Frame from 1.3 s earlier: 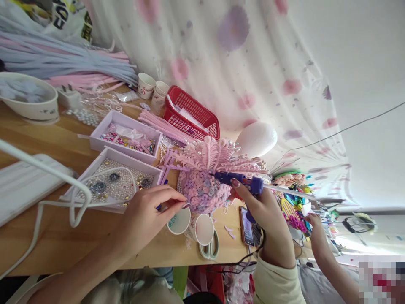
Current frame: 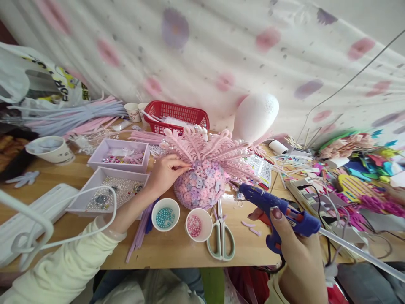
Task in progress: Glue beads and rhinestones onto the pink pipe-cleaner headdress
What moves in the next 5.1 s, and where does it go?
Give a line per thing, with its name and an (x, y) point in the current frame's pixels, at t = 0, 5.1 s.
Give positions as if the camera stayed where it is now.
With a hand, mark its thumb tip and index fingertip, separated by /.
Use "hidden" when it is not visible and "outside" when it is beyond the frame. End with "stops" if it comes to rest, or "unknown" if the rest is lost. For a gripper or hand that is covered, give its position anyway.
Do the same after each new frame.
blue hot glue gun: (280, 213) (251, 185)
right hand: (268, 205)/(253, 217) (247, 179)/(240, 194)

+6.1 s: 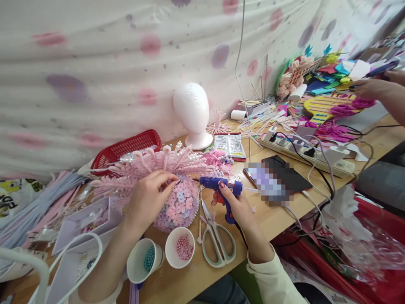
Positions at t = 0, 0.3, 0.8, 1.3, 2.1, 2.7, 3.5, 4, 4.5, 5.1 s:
blue hot glue gun: (223, 186) (230, 186) (231, 186) (230, 186) (225, 189) (240, 206) (236, 207) (234, 208) (239, 206) (233, 209)
left hand: (173, 180)/(178, 181) (175, 175)/(179, 175) (175, 176)/(178, 176) (168, 185)/(177, 177) (162, 188)/(168, 189) (30, 231)/(23, 270) (110, 245)/(110, 253) (107, 248)/(113, 252) (85, 256)/(100, 247) (116, 255)/(117, 247)
right hand: (219, 181)/(216, 197) (228, 182)/(220, 199) (229, 182)/(220, 197) (227, 182)/(220, 197) (222, 184)/(219, 198) (239, 199)/(237, 206) unknown

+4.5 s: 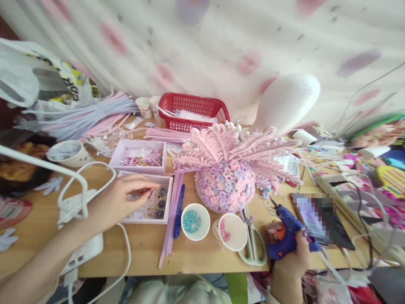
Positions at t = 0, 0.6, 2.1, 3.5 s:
blue hot glue gun: (292, 230) (289, 230) (287, 206) (303, 219)
left hand: (151, 192)/(159, 189) (186, 210)/(183, 202) (260, 178)/(254, 177) (257, 186)/(255, 182)
right hand: (298, 229)/(279, 229) (295, 228)/(273, 230) (294, 204)/(273, 217) (308, 217)/(282, 220)

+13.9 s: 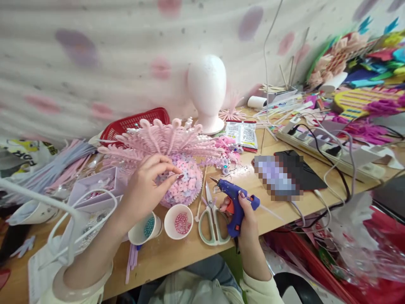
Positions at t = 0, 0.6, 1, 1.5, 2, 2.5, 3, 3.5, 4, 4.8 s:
blue hot glue gun: (238, 199) (240, 199) (239, 197) (239, 197) (241, 196) (240, 196) (239, 198) (230, 197) (215, 192) (220, 197)
left hand: (174, 172)/(177, 176) (189, 170)/(189, 173) (190, 170)/(190, 173) (181, 187)/(191, 179) (188, 184)/(194, 171) (191, 185)/(193, 177) (157, 174)/(173, 171) (172, 185)/(182, 177) (142, 186)/(152, 178) (80, 200)/(92, 198)
right hand: (239, 192)/(227, 202) (241, 192)/(227, 201) (241, 192)/(228, 202) (241, 193)/(227, 202) (242, 191)/(230, 202) (242, 191)/(230, 202) (240, 192)/(227, 204) (226, 190)/(215, 205) (208, 190)/(211, 208) (217, 189)/(215, 205)

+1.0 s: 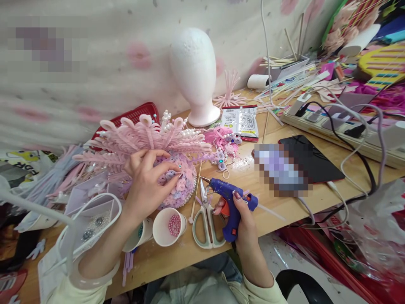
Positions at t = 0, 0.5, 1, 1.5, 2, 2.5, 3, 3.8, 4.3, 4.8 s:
blue hot glue gun: (232, 197) (232, 196) (233, 196) (232, 197) (232, 199) (219, 199) (203, 194) (207, 200) (231, 196) (232, 196)
left hand: (176, 170)/(177, 173) (169, 189)/(179, 180) (175, 185)/(179, 171) (179, 186)/(180, 177) (133, 181)/(150, 176) (156, 189)/(167, 179) (122, 193)/(131, 184) (62, 212)/(78, 207) (104, 216)/(115, 215) (107, 217)/(113, 220)
right hand: (233, 192)/(220, 203) (233, 192)/(220, 202) (233, 192)/(222, 203) (233, 191)/(222, 203) (231, 192)/(219, 204) (212, 193)/(205, 207) (193, 193)/(201, 210) (202, 192)/(205, 208) (240, 199)/(232, 210) (238, 195)/(229, 208)

